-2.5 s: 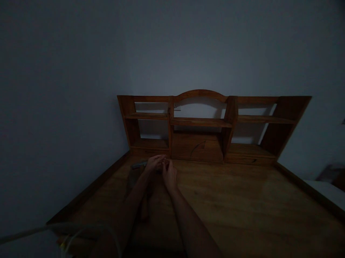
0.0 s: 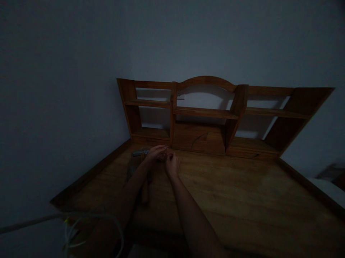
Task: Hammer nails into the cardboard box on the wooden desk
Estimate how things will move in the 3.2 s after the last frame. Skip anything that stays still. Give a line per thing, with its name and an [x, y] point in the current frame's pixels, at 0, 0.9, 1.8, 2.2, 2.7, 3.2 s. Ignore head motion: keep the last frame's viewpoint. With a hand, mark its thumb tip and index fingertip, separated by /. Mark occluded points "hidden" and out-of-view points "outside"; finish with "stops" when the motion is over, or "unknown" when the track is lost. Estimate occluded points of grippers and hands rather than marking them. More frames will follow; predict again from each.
left hand: [167, 148]/[167, 148] [167, 149]/[166, 149] [166, 148]/[165, 149] [160, 144]/[160, 148] [158, 148]/[159, 149] [160, 148]/[162, 150]
right hand: [169, 155]/[167, 155] [169, 153]/[167, 155] [170, 153]/[167, 155] [169, 155]/[167, 156] [165, 160]/[162, 160] [163, 162]/[162, 158]

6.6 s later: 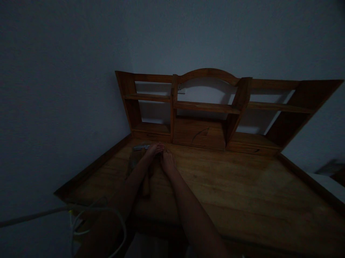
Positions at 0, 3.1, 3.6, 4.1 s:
wooden-handled hammer: [146, 175] [145, 162] [148, 159] [220, 156]
flat cardboard box with red stripes: [136, 163] [136, 163] [137, 160] [137, 156]
right hand: [164, 156]/[162, 152] [141, 188]/[141, 178] [147, 178]/[147, 175] [216, 194]/[219, 178]

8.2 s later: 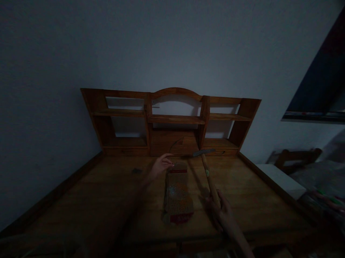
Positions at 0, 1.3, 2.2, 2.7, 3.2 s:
wooden-handled hammer: [208, 175] hidden [188, 172] [187, 174] [188, 170]
small metal nail: [174, 165] [173, 171] stops
left hand: [174, 165]/[173, 156] [174, 170]/[173, 159] [174, 171]/[167, 153] stops

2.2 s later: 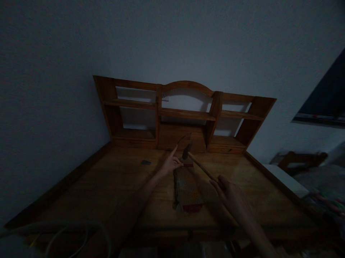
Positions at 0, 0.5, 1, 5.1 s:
wooden-handled hammer: [199, 166] [199, 168] [200, 164] [220, 174]
left hand: [184, 165]/[176, 147] [184, 165]/[176, 147] [184, 165]/[177, 148] [161, 164]/[167, 157]
right hand: [214, 182]/[216, 184] [214, 185]/[216, 187] [214, 183]/[217, 185] [227, 190]/[225, 197]

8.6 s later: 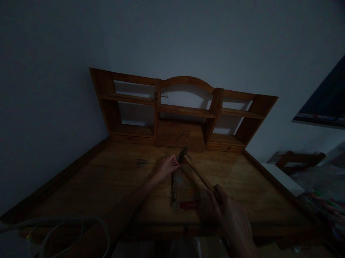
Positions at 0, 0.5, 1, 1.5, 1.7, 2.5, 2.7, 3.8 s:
wooden-handled hammer: [198, 173] [198, 175] [211, 169] [212, 171] stops
left hand: [182, 166]/[175, 164] [181, 166]/[174, 164] [180, 164]/[175, 161] [152, 153]/[149, 150] [144, 160]/[141, 158] unknown
right hand: [212, 193]/[214, 196] [212, 195]/[212, 194] [219, 187]/[218, 192] stops

